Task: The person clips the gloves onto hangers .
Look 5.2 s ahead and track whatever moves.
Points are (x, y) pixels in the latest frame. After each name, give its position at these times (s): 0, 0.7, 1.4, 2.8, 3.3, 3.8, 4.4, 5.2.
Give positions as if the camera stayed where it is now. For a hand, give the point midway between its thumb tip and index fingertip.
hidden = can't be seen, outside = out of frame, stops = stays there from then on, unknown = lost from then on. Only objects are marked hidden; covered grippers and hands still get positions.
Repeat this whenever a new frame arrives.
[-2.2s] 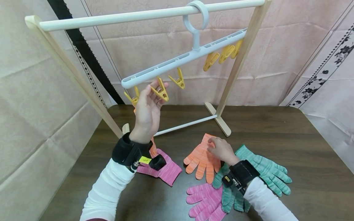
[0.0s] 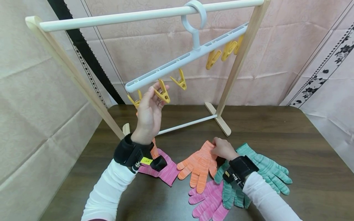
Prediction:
orange knit glove: (200, 163) (200, 163) (199, 162) (193, 152) (190, 143) (187, 140) (183, 138) (175, 135)
left hand: (155, 86) (157, 87) (158, 89) (158, 91) (158, 91) (159, 90) (163, 90) (165, 91)
right hand: (212, 150) (211, 149) (207, 146) (194, 135) (192, 130) (189, 125) (186, 123) (177, 119)

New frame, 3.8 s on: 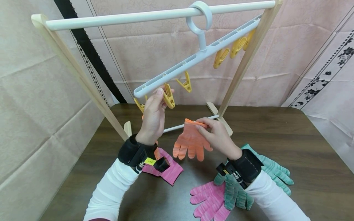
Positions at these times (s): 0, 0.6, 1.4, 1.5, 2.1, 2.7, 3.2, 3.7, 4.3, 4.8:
orange knit glove: (191, 139) (188, 137) (180, 134) (180, 134) (179, 134) (179, 133) (180, 133) (181, 130) (182, 135) (180, 135)
right hand: (193, 125) (190, 122) (181, 118) (181, 118) (176, 117) (174, 113) (176, 112) (179, 111) (180, 110) (177, 112)

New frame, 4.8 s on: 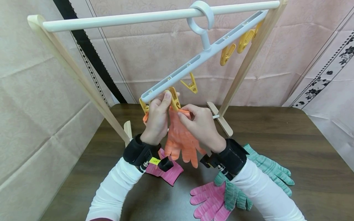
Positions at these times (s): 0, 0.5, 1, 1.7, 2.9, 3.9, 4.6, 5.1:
light blue hanger with yellow clips: (201, 58) (200, 58) (200, 58) (194, 55) (191, 56) stops
orange knit glove: (181, 136) (181, 135) (181, 133) (177, 130) (172, 121) stops
left hand: (171, 91) (171, 91) (170, 90) (166, 93) (160, 94) (158, 97) stops
right hand: (178, 113) (178, 111) (178, 108) (176, 109) (184, 117) (194, 131) (204, 137) (206, 142)

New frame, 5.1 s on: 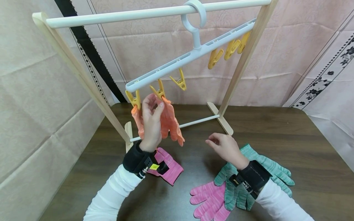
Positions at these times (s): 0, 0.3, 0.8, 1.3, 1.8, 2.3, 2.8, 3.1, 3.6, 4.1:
left hand: (157, 99) (157, 101) (158, 103) (159, 103) (159, 107) (160, 108) (163, 109) (166, 109) (170, 108) (180, 108)
right hand: (206, 142) (208, 143) (211, 146) (212, 148) (216, 151) (217, 153) (218, 154) (218, 156) (219, 159) (219, 162)

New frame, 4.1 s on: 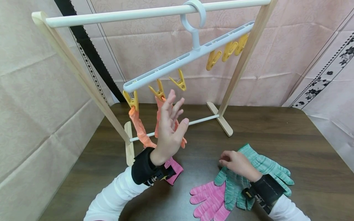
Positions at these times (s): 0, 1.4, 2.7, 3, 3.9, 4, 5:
left hand: (180, 108) (175, 92) (171, 78) (174, 77) (176, 73) stops

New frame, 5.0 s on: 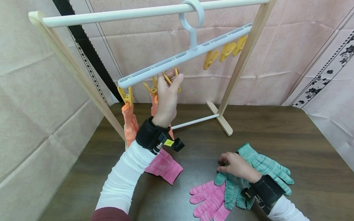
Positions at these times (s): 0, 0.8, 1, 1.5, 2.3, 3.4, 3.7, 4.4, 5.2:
light blue hanger with yellow clips: (186, 55) (185, 55) (185, 55) (185, 56) (182, 57) (177, 58) stops
green knit glove: (235, 181) (234, 184) (234, 184) (234, 183) (232, 183) (226, 171) (228, 170) (244, 173) (243, 170)
green knit glove: (265, 166) (265, 166) (265, 166) (265, 166) (265, 166) (256, 157) (257, 158) (272, 161) (272, 163)
pink knit glove: (211, 200) (211, 200) (211, 200) (211, 200) (211, 197) (207, 188) stops
left hand: (175, 70) (176, 71) (175, 71) (173, 71) (169, 74) (163, 76) stops
right hand: (217, 166) (218, 174) (219, 175) (220, 175) (218, 169) (214, 156) (218, 155) (233, 158) (226, 175)

